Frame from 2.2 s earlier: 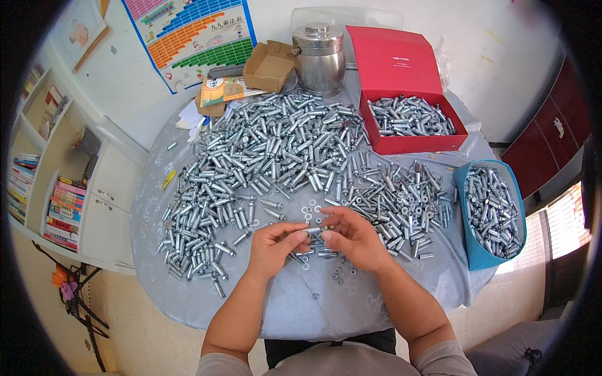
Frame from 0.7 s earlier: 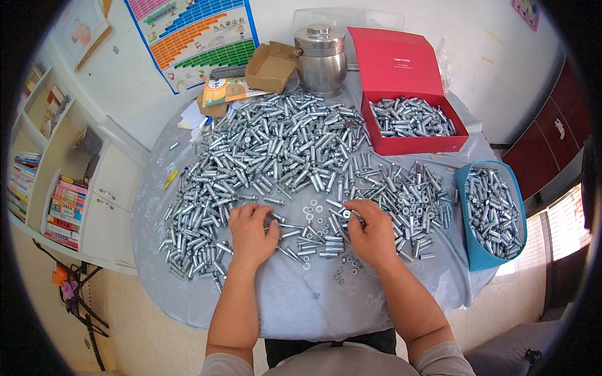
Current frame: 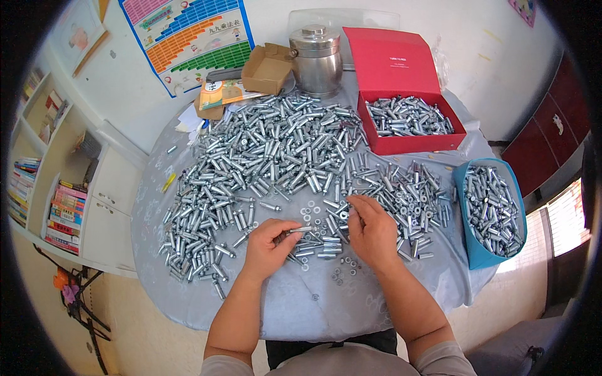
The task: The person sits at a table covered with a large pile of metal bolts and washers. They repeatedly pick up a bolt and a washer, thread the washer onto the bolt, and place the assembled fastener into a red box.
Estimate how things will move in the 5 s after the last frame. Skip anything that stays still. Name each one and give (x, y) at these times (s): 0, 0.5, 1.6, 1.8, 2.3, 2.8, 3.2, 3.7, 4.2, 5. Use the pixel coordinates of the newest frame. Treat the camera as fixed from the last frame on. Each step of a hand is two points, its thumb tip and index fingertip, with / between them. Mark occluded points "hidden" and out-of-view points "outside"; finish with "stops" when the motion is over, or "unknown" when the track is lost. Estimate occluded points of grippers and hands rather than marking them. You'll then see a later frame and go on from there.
silver sleeve anchor bolt: (300, 229) (311, 235) (311, 232) (311, 232) (310, 232) (308, 229) (312, 235) (287, 235) (287, 235) hidden
silver sleeve anchor bolt: hidden hidden hidden hidden hidden hidden hidden hidden (265, 230) (310, 231)
left hand: (298, 236)/(297, 226) (307, 240)/(307, 230) (301, 236)/(304, 228) (302, 236)/(304, 227) (301, 235)/(304, 227) (298, 234)/(301, 225) (308, 242)/(308, 229) (277, 226)/(277, 218) (267, 236)/(266, 228) (303, 240)/(303, 228)
right hand: (354, 213)/(353, 198) (324, 233)/(324, 235) (323, 237)/(322, 230) (324, 236)/(322, 227) (324, 233)/(322, 226) (328, 230)/(327, 221) (322, 236)/(321, 235) (352, 211)/(353, 202) (347, 214)/(347, 207) (325, 232)/(324, 233)

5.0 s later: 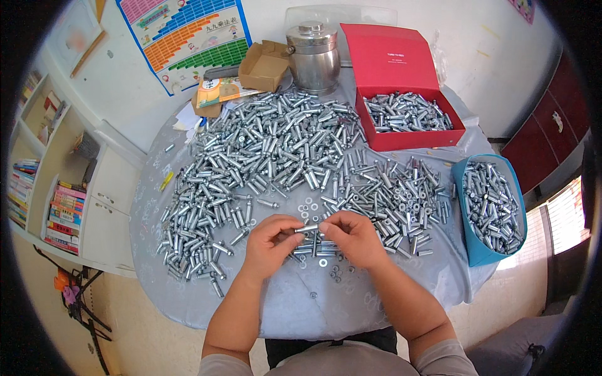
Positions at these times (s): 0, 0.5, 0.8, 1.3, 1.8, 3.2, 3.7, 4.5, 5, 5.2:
silver sleeve anchor bolt: (267, 203) (267, 203) (267, 203) (267, 203) (267, 203) (302, 235) (309, 227) (311, 226) (311, 226) (305, 229)
left hand: (300, 238)/(300, 225) (296, 232)/(300, 224) (295, 231)/(299, 223) (296, 232)/(300, 223) (301, 235)/(301, 225) (310, 238)/(305, 229) (301, 234)/(305, 228) (299, 233)/(304, 230) (297, 229)/(303, 237) (290, 225)/(297, 240)
right hand: (322, 229)/(322, 230) (323, 230)/(321, 220) (324, 228)/(322, 220) (325, 225)/(322, 221) (326, 230)/(325, 224) (318, 233)/(321, 229) (322, 232)/(319, 221) stops

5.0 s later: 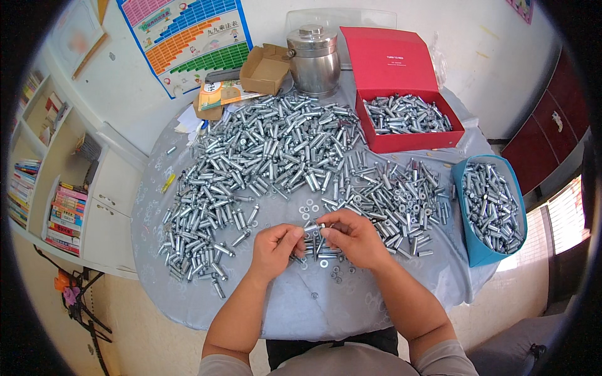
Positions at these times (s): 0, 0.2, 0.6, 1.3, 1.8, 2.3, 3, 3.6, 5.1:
silver sleeve anchor bolt: (312, 227) (306, 230) (316, 230) (293, 226) (293, 226) hidden hidden hidden hidden
silver sleeve anchor bolt: hidden hidden hidden (274, 233) (282, 229) (289, 224) (306, 235) (313, 228) (313, 230)
left hand: (298, 230)/(304, 238) (291, 226)/(299, 242) (303, 234)/(306, 235) (277, 238)/(277, 229) (284, 235)/(280, 226) (286, 223)/(287, 210) (308, 241)/(308, 232) (296, 231)/(302, 227) (298, 232)/(303, 228)
right hand: (324, 233)/(320, 224) (325, 235)/(321, 223) (319, 237)/(320, 230) (349, 210)/(349, 201) (348, 210)/(347, 202) (342, 214)/(342, 207) (321, 232)/(325, 233) (323, 233)/(322, 222) (323, 235)/(320, 226)

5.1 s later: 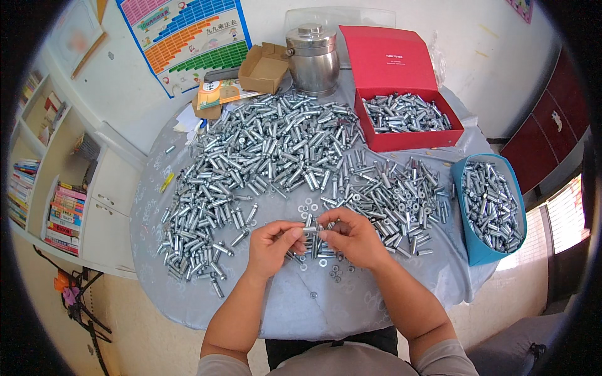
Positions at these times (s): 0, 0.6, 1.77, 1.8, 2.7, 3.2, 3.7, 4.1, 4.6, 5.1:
silver sleeve anchor bolt: (251, 213) (251, 213) (251, 213) (251, 213) (290, 218) (311, 230) stops
left hand: (297, 231)/(302, 227) (297, 227)/(301, 227) (301, 233)/(306, 224) (300, 233)/(305, 224) (284, 225)/(283, 217) (303, 237)/(305, 228) (299, 231)/(302, 228) (296, 229)/(300, 225) unknown
right hand: (322, 234)/(319, 224) (324, 233)/(323, 223) (324, 231)/(324, 226) (326, 230)/(325, 225) (338, 212)/(337, 211) (325, 228)/(326, 232) (323, 234)/(322, 220) stops

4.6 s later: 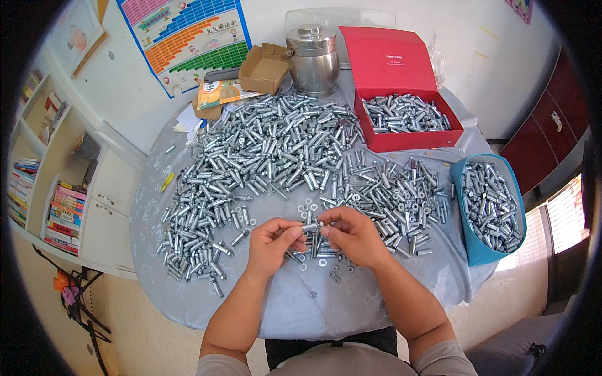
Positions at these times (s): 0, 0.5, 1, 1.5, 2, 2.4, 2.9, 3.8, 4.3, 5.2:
silver sleeve anchor bolt: (311, 227) (310, 227) (314, 230) (302, 222) (292, 222) (292, 222) hidden hidden hidden hidden
silver sleeve anchor bolt: (245, 215) (245, 215) (245, 215) (245, 215) (245, 215) (245, 215) (302, 219) (311, 225) stops
right hand: (323, 232)/(322, 221) (323, 232)/(321, 223) (318, 234)/(316, 227) (331, 220)/(330, 215) (354, 204)/(356, 197) (370, 198)/(373, 187) (343, 209)/(345, 198) (325, 232)/(323, 218) (324, 229)/(323, 216) (322, 228)/(319, 221)

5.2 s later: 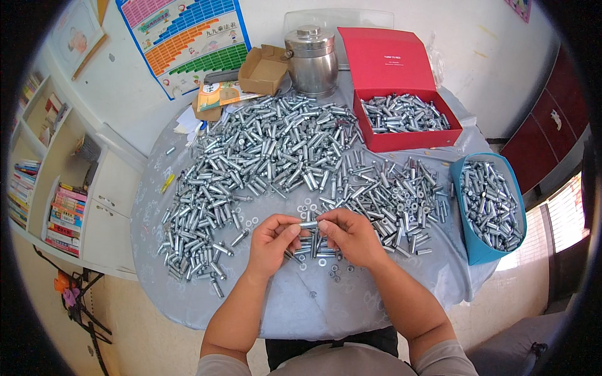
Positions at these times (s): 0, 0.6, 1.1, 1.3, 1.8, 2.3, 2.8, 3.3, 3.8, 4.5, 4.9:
silver sleeve anchor bolt: (309, 225) (311, 227) (313, 229) (293, 215) (293, 222) (293, 222) hidden hidden hidden hidden hidden
silver sleeve anchor bolt: (239, 238) (239, 238) (239, 238) (239, 238) (239, 237) (240, 236) (306, 234) (310, 228) stops
right hand: (322, 228)/(319, 221) (321, 228)/(320, 225) (321, 230)/(319, 223) (338, 212)/(334, 212) (341, 209)/(340, 210) (376, 192)/(384, 174) (321, 224)/(325, 226) (324, 221)/(327, 236) (325, 221)/(320, 220) (321, 234)/(319, 223) (322, 230)/(321, 218)

